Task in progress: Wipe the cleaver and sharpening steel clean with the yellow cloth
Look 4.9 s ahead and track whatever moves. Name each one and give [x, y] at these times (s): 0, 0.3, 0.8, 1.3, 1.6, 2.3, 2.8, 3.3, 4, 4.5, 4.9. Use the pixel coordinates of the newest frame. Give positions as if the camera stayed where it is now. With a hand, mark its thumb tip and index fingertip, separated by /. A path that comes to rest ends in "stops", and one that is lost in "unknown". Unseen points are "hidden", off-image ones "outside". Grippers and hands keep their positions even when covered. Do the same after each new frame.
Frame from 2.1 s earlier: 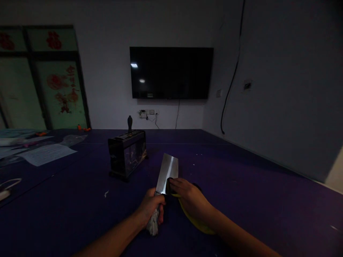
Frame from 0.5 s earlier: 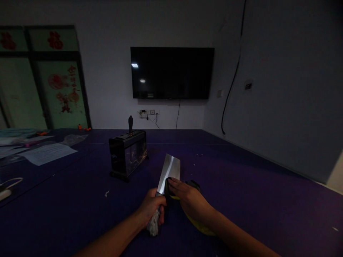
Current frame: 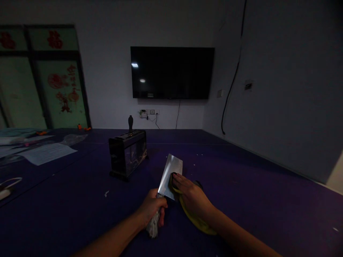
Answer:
steel cleaver with pale patterned handle: [167, 185] [167, 185] [168, 182] [168, 183] [168, 185] [170, 184] [170, 182] [171, 184] [171, 189] stops
yellow cloth with dark backing: [190, 211] [190, 210] [190, 209] [190, 210] [190, 211] [189, 208] [186, 199] [189, 209] [192, 209] stops
left hand: [167, 205]/[167, 199] [167, 205]/[168, 200] [167, 205]/[167, 199] [167, 206]/[168, 199] [167, 207]/[168, 200] [167, 207]/[168, 199] [168, 208]/[169, 200] [167, 209]/[169, 200] [169, 209]/[170, 203] [169, 212]/[171, 203] [169, 212]/[172, 206]
right hand: [186, 193]/[172, 181] [184, 196]/[169, 185] [181, 205]/[163, 192] [182, 199]/[165, 189] [185, 194]/[169, 183] [180, 199]/[164, 189] [176, 205]/[161, 194] [179, 198]/[164, 188] [187, 187]/[175, 175] [181, 197]/[165, 186] [181, 196]/[166, 185]

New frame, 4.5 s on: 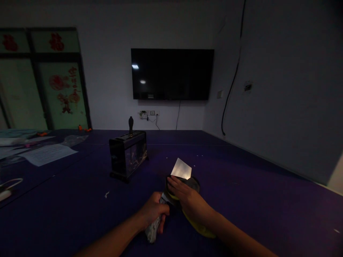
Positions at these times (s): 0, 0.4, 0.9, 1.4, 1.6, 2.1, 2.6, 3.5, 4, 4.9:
steel cleaver with pale patterned handle: [172, 191] [173, 191] [173, 192] [172, 192] [173, 194] [174, 195] [174, 195] [174, 194] [175, 196] [177, 199]
yellow cloth with dark backing: [191, 213] [192, 212] [193, 210] [193, 210] [193, 213] [194, 213] [194, 212] [197, 208] stops
left hand: [169, 213]/[172, 204] [169, 213]/[172, 207] [169, 213]/[171, 206] [169, 214]/[172, 206] [169, 215]/[171, 208] [169, 216]/[172, 209] [169, 216]/[172, 208] [169, 216]/[171, 207] [169, 218]/[172, 210] [170, 220]/[171, 215]
right hand: [181, 198]/[166, 186] [182, 197]/[166, 186] [187, 187]/[175, 174] [188, 186]/[177, 175] [186, 191]/[172, 179] [186, 191]/[171, 179] [187, 189]/[173, 177] [192, 184]/[182, 171] [189, 187]/[175, 175] [192, 179]/[183, 168]

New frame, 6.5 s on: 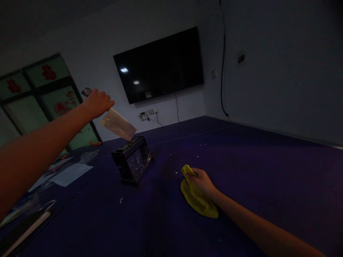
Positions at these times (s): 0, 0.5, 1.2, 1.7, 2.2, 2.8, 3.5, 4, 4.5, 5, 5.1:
steel cleaver with pale patterned handle: [114, 121] [117, 125] [120, 126] [119, 127] [125, 130] [133, 132] [136, 130] [136, 133] stops
black-handled sharpening steel: [127, 137] [127, 137] [127, 137] [127, 137] [127, 137] [127, 137] [127, 137] [128, 137] [139, 148] [161, 169] [175, 188]
left hand: [107, 105]/[108, 106] [111, 111]/[111, 113] [114, 112]/[115, 113] [114, 114]/[116, 115] [123, 117]/[125, 118] [137, 120]/[138, 123] [139, 134]/[141, 135] [133, 134]/[126, 137] unknown

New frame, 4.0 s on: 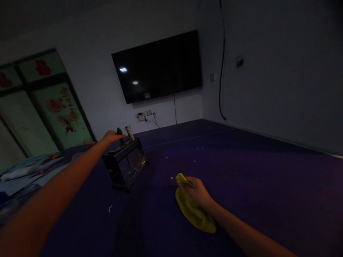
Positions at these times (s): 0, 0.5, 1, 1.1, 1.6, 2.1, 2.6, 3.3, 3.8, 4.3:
yellow cloth with dark backing: [193, 208] [193, 207] [195, 208] [194, 205] [192, 214] [190, 212] [186, 212] [184, 207] [184, 214] [184, 213]
black-handled sharpening steel: [121, 138] [131, 151] [152, 178] [168, 199] [185, 184] [182, 184] [168, 187] [172, 189] stops
right hand: [181, 183]/[181, 187] [181, 184]/[182, 188] [183, 176]/[181, 181] [183, 176]/[181, 181] [180, 178]/[180, 184] [178, 177]/[177, 181] [169, 189]/[170, 189] [180, 174]/[172, 180] [176, 193]/[170, 187] [176, 185]/[170, 189]

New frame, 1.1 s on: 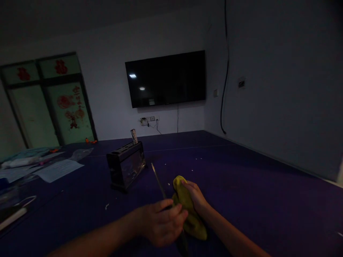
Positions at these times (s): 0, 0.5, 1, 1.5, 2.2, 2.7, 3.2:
yellow cloth with dark backing: [189, 210] [186, 219] [185, 216] [181, 216] [180, 212] [178, 217] [179, 217]
black-handled sharpening steel: [166, 200] [182, 189] [180, 189] [166, 190] [170, 193] stops
left hand: [174, 230]/[183, 234] [172, 221]/[185, 220] [173, 201]/[175, 209] [169, 198]/[172, 206] [172, 204]/[172, 205] stops
right hand: [181, 181]/[179, 186] [178, 184]/[177, 189] [176, 182]/[175, 186] [167, 192]/[167, 193] [178, 180]/[170, 184] [173, 197]/[168, 190] [173, 189]/[168, 193]

